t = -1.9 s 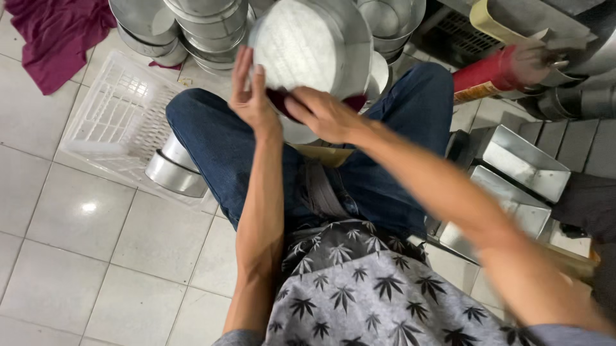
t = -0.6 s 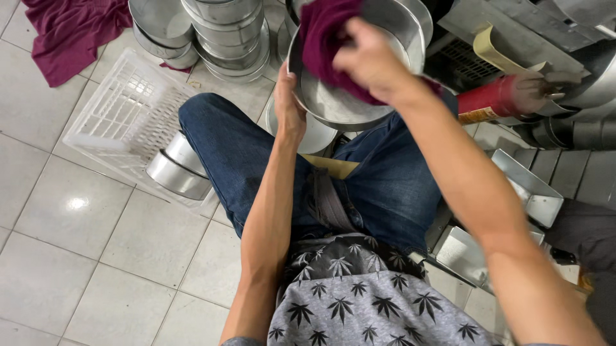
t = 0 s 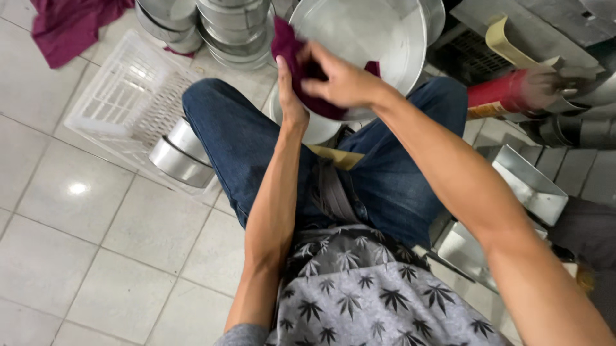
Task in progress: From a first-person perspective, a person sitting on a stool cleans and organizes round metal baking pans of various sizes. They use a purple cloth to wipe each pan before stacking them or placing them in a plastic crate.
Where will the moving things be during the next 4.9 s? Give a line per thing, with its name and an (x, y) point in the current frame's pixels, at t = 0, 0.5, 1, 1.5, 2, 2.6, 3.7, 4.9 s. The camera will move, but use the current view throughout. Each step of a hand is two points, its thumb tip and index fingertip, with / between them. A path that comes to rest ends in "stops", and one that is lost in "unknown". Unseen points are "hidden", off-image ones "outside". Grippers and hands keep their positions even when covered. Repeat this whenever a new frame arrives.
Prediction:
round metal baking pan: (358, 53) (368, 56) (350, 56) (351, 55) (346, 49) (331, 51) (344, 64) hidden
purple wiping cloth: (306, 69) (337, 33) (375, 69) (346, 20) (318, 80) (333, 80) (436, 12) (340, 49)
left hand: (278, 61)/(302, 42) (308, 65)/(306, 37) (291, 60)/(291, 42) (291, 59)/(298, 47) (287, 62)/(282, 43) (284, 61)/(272, 47) (282, 64)/(282, 99) (287, 65)/(283, 98)
right hand: (304, 90)/(298, 71) (327, 21)/(350, 3) (383, 92)/(380, 89) (364, 51)/(345, 41) (318, 85)/(300, 68) (345, 102)/(340, 94) (487, 4)/outside (304, 95)/(312, 54)

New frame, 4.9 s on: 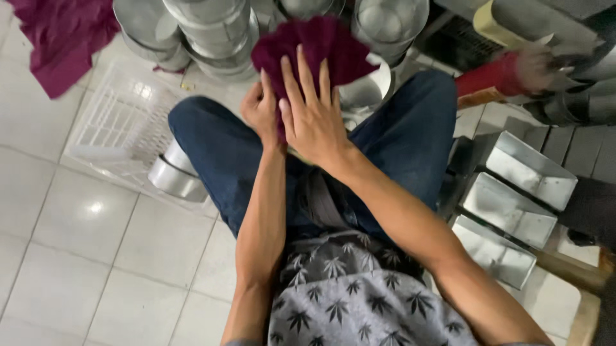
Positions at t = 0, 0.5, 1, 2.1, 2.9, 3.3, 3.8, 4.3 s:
round metal baking pan: hidden (315, 75) (293, 63) (293, 81) (325, 86) (315, 85) (304, 84) (295, 83)
purple wiping cloth: (313, 58) (347, 32) (379, 7) (305, 44) (339, 43) (316, 66) (315, 51) (303, 58)
left hand: (265, 78)/(265, 111) (255, 81)/(254, 111) (235, 74)/(245, 106) (237, 84)/(251, 78) (285, 77)/(276, 103) (271, 74)/(285, 77) (257, 81)/(272, 103) (246, 88)/(256, 106)

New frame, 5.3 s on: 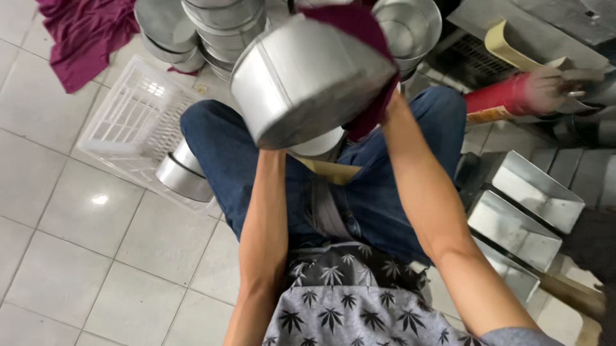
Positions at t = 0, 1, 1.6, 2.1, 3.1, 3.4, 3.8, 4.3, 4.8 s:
round metal baking pan: (314, 79) (311, 107) (304, 78) (302, 82) (305, 80) (309, 81) (313, 72) (306, 97) (294, 88)
purple wiping cloth: (371, 58) (317, 71) (402, 35) (365, 52) (338, 60) (334, 65) outside (338, 86) (337, 61)
left hand: (254, 94)/(265, 79) (263, 88)/(264, 120) (244, 89)/(250, 122) (251, 88)/(259, 102) (259, 89)/(272, 89) (262, 91)/(275, 92) (256, 92)/(264, 100) (246, 92)/(254, 107) (243, 94)/(251, 97)
right hand: (384, 47)/(360, 44) (292, 111)/(275, 76) outside (370, 7)/outside (372, 77)/(357, 27) (350, 70)/(346, 50) outside (366, 146)/(321, 79) (382, 107)/(366, 35)

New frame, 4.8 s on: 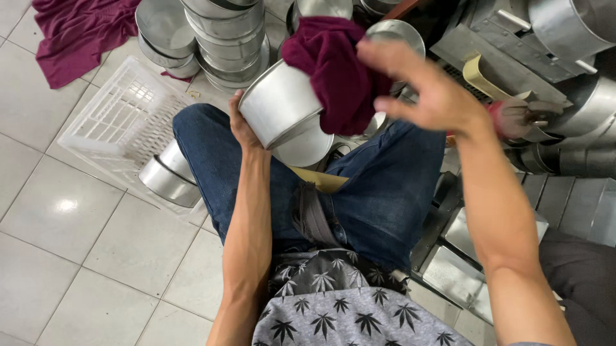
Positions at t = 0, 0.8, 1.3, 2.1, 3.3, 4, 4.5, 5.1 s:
round metal baking pan: (291, 96) (302, 107) (312, 95) hidden (318, 94) (309, 91) (311, 86) (311, 80)
purple wiping cloth: (337, 72) (318, 107) (373, 97) (339, 84) (359, 82) (334, 82) (345, 71) (412, 56)
left hand: (240, 98)/(248, 101) (254, 98)/(255, 123) (245, 95)/(258, 87) (296, 100)/(306, 99) (261, 90)/(275, 99) (247, 93)/(271, 92) (248, 89)/(273, 86) (240, 91)/(261, 81)
right hand: (376, 117)/(365, 51) (311, 89)/(307, 69) (393, 55)/(372, 62) (287, 114)/(284, 84) (380, 56)/(387, 50) (325, 82)/(341, 57) (324, 37)/(336, 18) (458, 30)/(456, 16)

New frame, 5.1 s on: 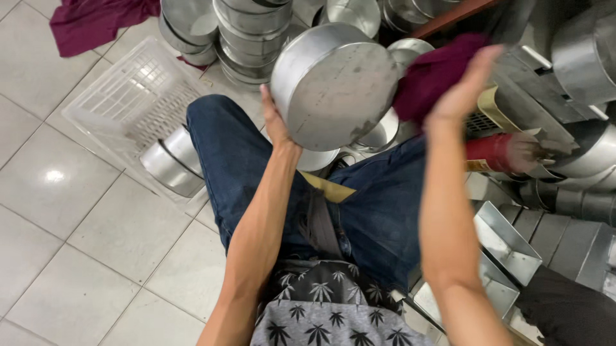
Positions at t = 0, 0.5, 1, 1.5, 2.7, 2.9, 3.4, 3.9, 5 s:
round metal baking pan: (335, 88) (355, 95) (338, 97) (326, 111) (355, 122) (343, 120) (328, 110) (346, 111) (360, 114)
purple wiping cloth: (438, 79) (344, 85) (378, 98) (342, 100) (413, 116) (396, 102) (356, 122) (385, 127) (332, 101)
left hand: (263, 90)/(284, 82) (287, 126)/(309, 94) (280, 94)/(302, 86) (287, 95)/(280, 124) (312, 101)/(300, 117) (288, 92)/(287, 119) (294, 97)/(294, 127) (299, 95)/(296, 119) (321, 111)/(318, 81)
right hand: (490, 61)/(487, 47) (313, 110)/(332, 74) (407, 53)/(394, 56) (356, 89)/(350, 90) (428, 83)/(423, 110) (415, 84)/(400, 77) (366, 104)/(368, 115) (396, 111)/(404, 131) (320, 119)/(320, 93)

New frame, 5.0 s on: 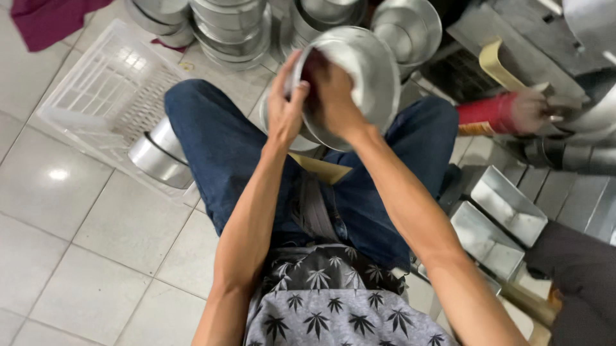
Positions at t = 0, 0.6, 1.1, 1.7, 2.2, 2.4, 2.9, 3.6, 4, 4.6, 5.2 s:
round metal baking pan: (346, 88) (325, 80) (302, 106) (302, 119) (301, 111) stops
purple wiping cloth: (316, 77) (340, 56) (434, 48) (423, 40) (416, 32) (416, 23) (412, 41) (469, 63) (473, 56) (472, 58) (464, 48)
smaller round metal baking pan: hidden hidden hidden hidden hidden hidden outside outside outside (420, 12) (422, 9)
left hand: (304, 89)/(297, 57) (291, 82)/(276, 66) (271, 112)/(272, 110) (284, 132)/(266, 117) (282, 112)/(271, 99) (276, 61)/(272, 53) outside outside outside (388, 27)/(380, 23) outside
right hand: (305, 97)/(302, 70) (363, 72)/(358, 47) (445, 45)/(444, 43) (427, 39)/(430, 37) (423, 33)/(424, 32) (429, 14)/(425, 14) (438, 28)/(415, 22) (487, 81)/(479, 56) (504, 65)/(489, 44) (505, 66)/(483, 51) (495, 56)/(481, 37)

